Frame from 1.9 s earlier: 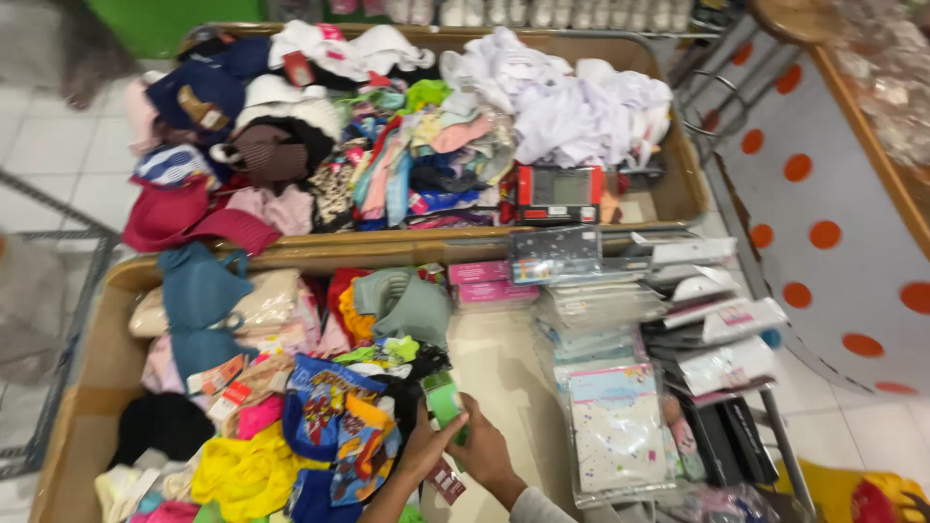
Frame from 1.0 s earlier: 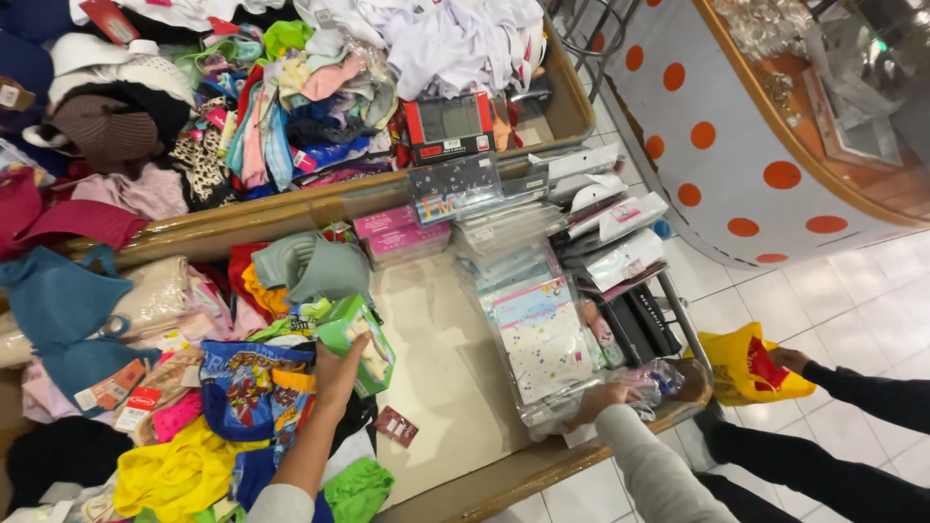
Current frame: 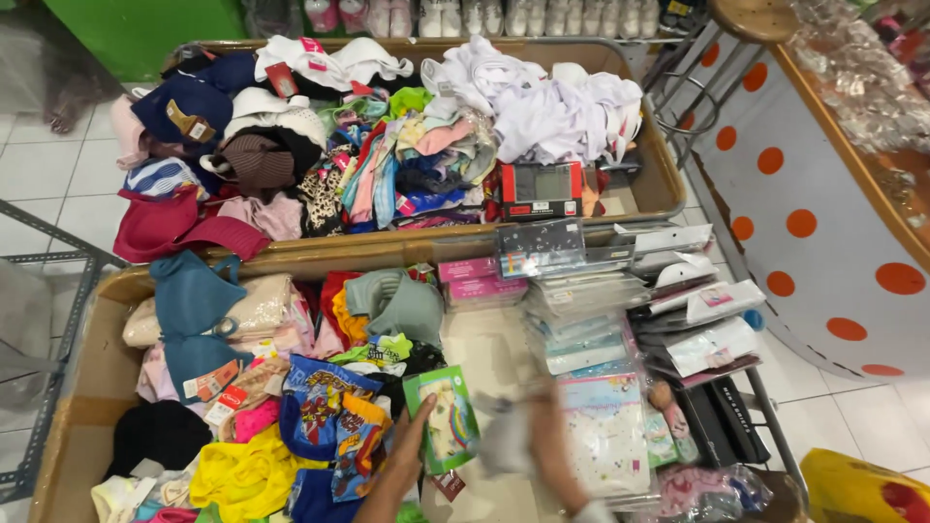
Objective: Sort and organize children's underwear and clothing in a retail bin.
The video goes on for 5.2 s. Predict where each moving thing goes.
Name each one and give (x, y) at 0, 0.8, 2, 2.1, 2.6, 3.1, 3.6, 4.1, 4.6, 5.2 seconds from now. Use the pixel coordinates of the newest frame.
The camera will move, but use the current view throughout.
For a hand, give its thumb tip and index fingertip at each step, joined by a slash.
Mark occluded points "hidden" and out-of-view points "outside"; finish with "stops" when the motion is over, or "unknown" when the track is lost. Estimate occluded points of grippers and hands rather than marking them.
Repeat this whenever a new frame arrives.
green rainbow underwear box: (443, 418) (275, 430) (401, 375) (408, 377) (488, 343) (482, 317) stops
black box with light blue side: (541, 247) (541, 247) (541, 247) (541, 247) (541, 247) (541, 247) (541, 247) (520, 252) (554, 196) (487, 348)
crumpled whitish plastic wrapper: (507, 437) (417, 466) (497, 430) (449, 461) hidden hidden hidden hidden hidden hidden
left hand: (431, 400)/(428, 400) (245, 427)/(252, 408) (390, 365)/(382, 359) (402, 361)/(389, 351) (481, 356)/(475, 325) (474, 319)/(451, 293) (466, 312)/(444, 287) (467, 311)/(444, 290) (464, 312)/(437, 291) (439, 294)/(443, 302)
right hand: (527, 405)/(531, 386) (424, 473)/(427, 456) (502, 464)/(506, 421) (471, 480)/(471, 428) (482, 340)/(488, 332) (496, 306)/(510, 305) (506, 281)/(524, 250) (531, 256)/(520, 217) (556, 221)/(577, 165) (504, 354)/(493, 348)

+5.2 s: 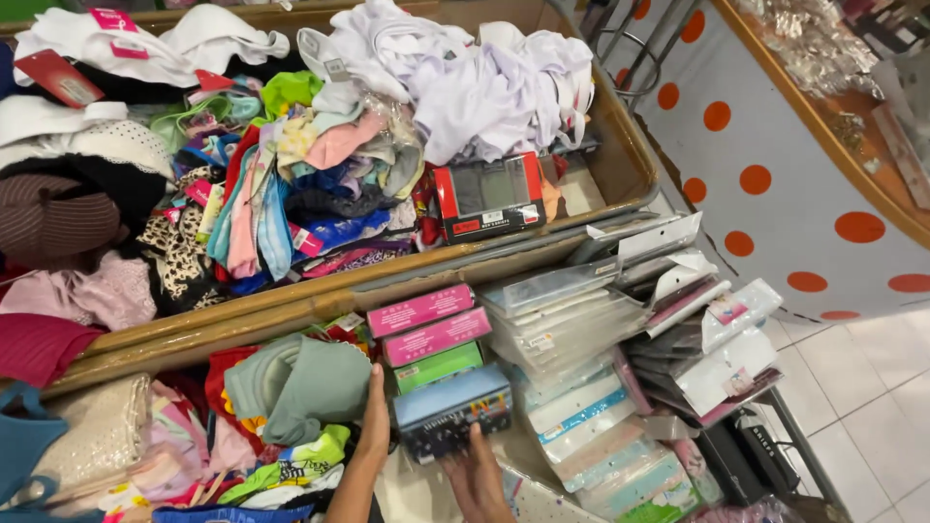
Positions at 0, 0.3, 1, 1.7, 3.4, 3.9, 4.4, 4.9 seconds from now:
red and black window box: (490, 196) (490, 196) (480, 200) (455, 231) (467, 429) stops
brown Sport underwear box: hidden hidden hidden (479, 177) (491, 208) (500, 205) (461, 506) (446, 496)
left hand: (375, 367)/(385, 366) (403, 376)/(388, 360) (440, 455)/(384, 393) (431, 432)/(387, 386) unknown
right hand: (477, 429)/(460, 417) (473, 415)/(468, 401) (497, 185)/(485, 143) (472, 262)/(455, 207) (507, 202)/(499, 168) (520, 215)/(503, 169) (507, 521)/(481, 482) (470, 504)/(444, 460)

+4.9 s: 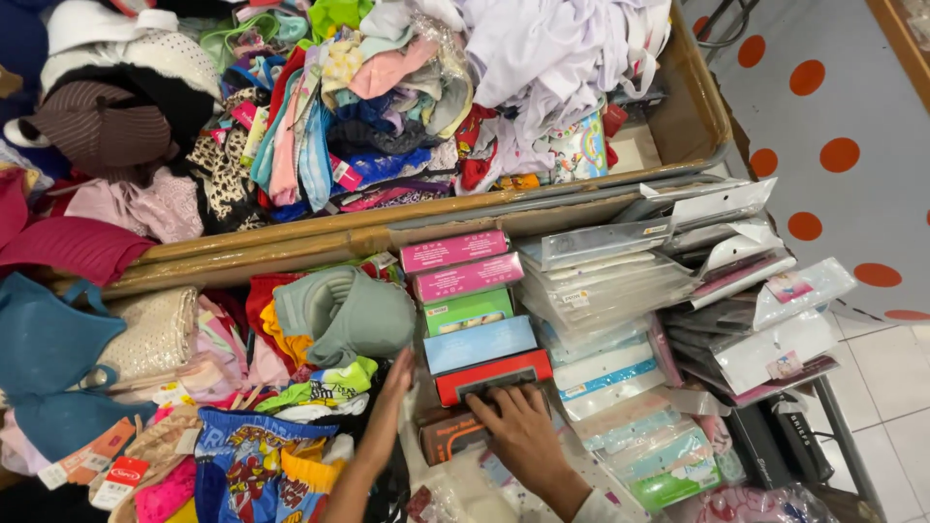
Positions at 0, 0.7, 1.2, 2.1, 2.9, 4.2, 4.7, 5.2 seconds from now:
brown Sport underwear box: (468, 431) (484, 416) (502, 408) (534, 404) stops
packaged white dotted undershirt: (589, 487) (561, 486) outside outside outside (833, 217) (605, 223) hidden
stack of clear flat garment packets: (603, 276) (603, 276) (603, 276) (603, 276) (603, 276) (600, 261) (604, 262) (581, 263)
bunch of pastel garment packets: (616, 392) (616, 392) (616, 392) (592, 344) (601, 334) (612, 367) stops
left hand: (410, 378)/(412, 354) (451, 421)/(416, 388) (476, 410)/(433, 381) (601, 416)/(636, 404) (597, 396)/(634, 392) (588, 282)/(576, 252) (563, 296)/(555, 269) (590, 319)/(527, 258)
right hand: (490, 443)/(470, 399) outside/(624, 485) outside outside outside outside (537, 253)/(542, 255) (553, 202)/(565, 168)

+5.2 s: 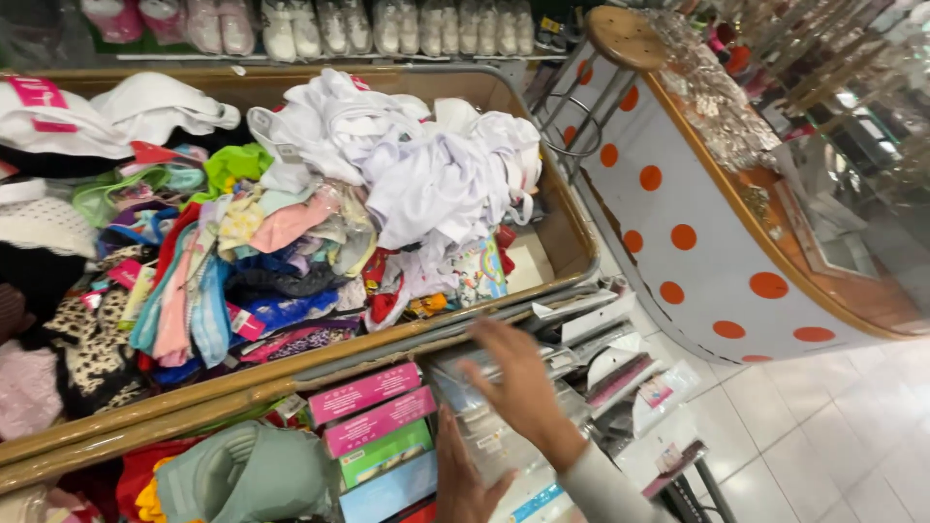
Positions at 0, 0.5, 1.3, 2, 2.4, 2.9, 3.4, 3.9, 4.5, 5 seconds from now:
pink giraffe-print underwear pack: hidden (580, 448) (580, 448) (574, 453) (603, 475) (593, 510) (592, 519) outside outside (484, 509)
stack of clear flat garment packets: (501, 400) (506, 352) (508, 350) (517, 397) stops
bunch of pastel garment packets: (541, 501) (541, 501) (541, 501) (533, 498) (527, 507) outside stops
left hand: (517, 469)/(449, 415) (500, 388)/(434, 342) (490, 373)/(465, 350) (536, 509)/(562, 491) (506, 479)/(518, 452) (508, 467)/(520, 452) (553, 518)/(537, 470) outside/(548, 509) outside (386, 472)/(367, 432)
right hand: (468, 371)/(476, 335) (490, 392)/(533, 369) (490, 395)/(510, 376) (583, 499)/(597, 473) outside/(633, 515) outside outside outside outside outside/(535, 489)

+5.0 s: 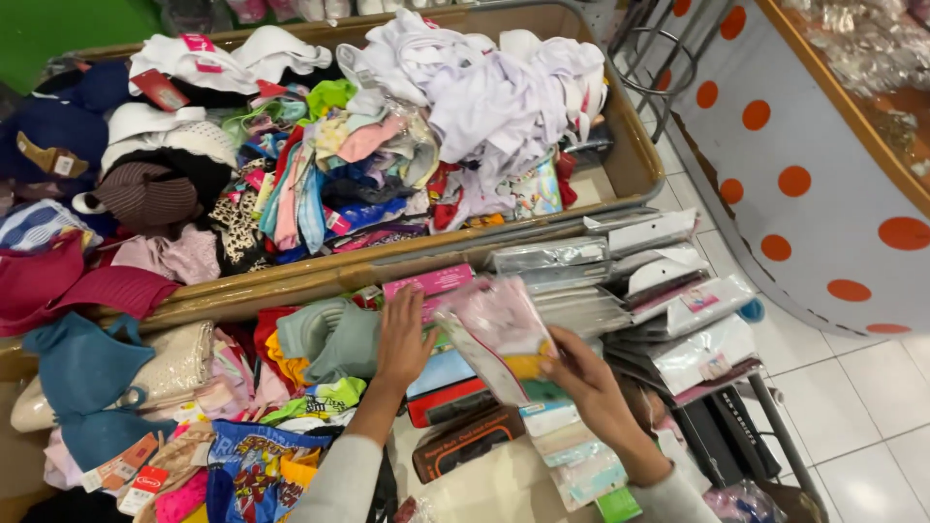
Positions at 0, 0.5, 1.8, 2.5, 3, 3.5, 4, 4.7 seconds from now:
pink giraffe-print underwear pack: (497, 338) (380, 268) (398, 285) (399, 293) (400, 285) (386, 291) (372, 296) (375, 299)
pink underwear box: (432, 308) (458, 333) (452, 354) (446, 369) (431, 353) (414, 314) (429, 290) (433, 288)
pink underwear box: (429, 282) (456, 311) (460, 339) (459, 359) (447, 346) (417, 296) hidden hidden
left hand: (430, 326)/(416, 291) (434, 348)/(420, 291) (427, 374)/(421, 315) (422, 390)/(418, 332) (414, 377)/(413, 318) (394, 313)/(407, 285) (368, 309)/(344, 299) (375, 302)/(383, 311)
right hand: (547, 366)/(543, 332) (430, 268)/(414, 244) (416, 279)/(406, 268) (422, 302)/(405, 284) (434, 306)/(423, 289) (459, 369)/(472, 356) (446, 298)/(432, 302) (469, 292)/(456, 300)

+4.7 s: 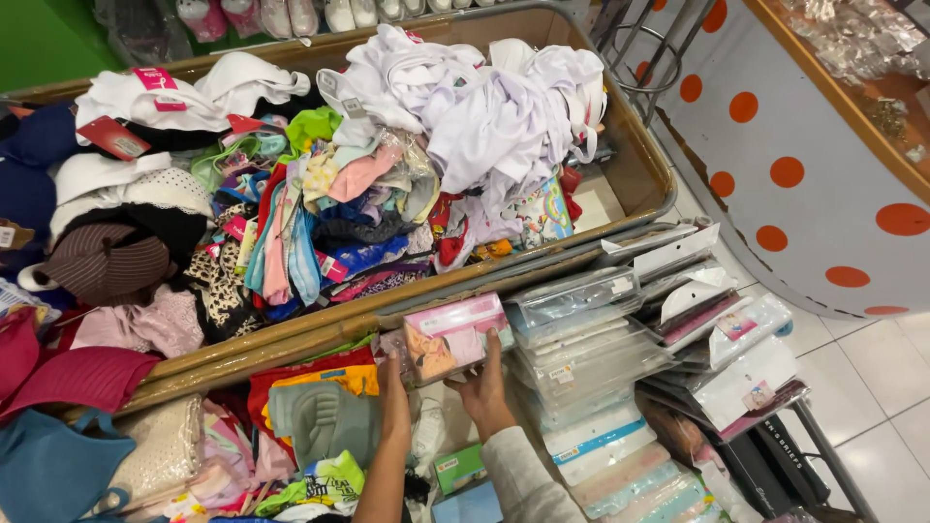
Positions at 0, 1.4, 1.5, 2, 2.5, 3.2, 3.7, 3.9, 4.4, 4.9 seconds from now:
stack of clear flat garment packets: (584, 341) (573, 285) (569, 289) (566, 290) (565, 291) (558, 287) (564, 291) stops
bunch of pastel garment packets: (604, 450) (604, 450) (604, 450) (604, 450) (604, 450) (604, 450) (609, 434) (613, 412) (612, 410) (623, 425)
left hand: (393, 357)/(400, 361) (577, 329)/(519, 281) (571, 316)/(511, 276) (571, 321)/(512, 280) (582, 324)/(519, 283) (574, 308)/(523, 280) (565, 311)/(512, 285) (567, 318)/(504, 289) (540, 405)/(516, 393) (541, 391)/(514, 383)
right hand: (496, 337)/(478, 340) (605, 323)/(606, 304) (621, 328)/(620, 307) (618, 329)/(624, 313) (590, 328)/(613, 291) (606, 340)/(628, 311) (599, 427)/(619, 427) (576, 358)/(596, 347) (626, 387)/(632, 363) outside/(640, 481)

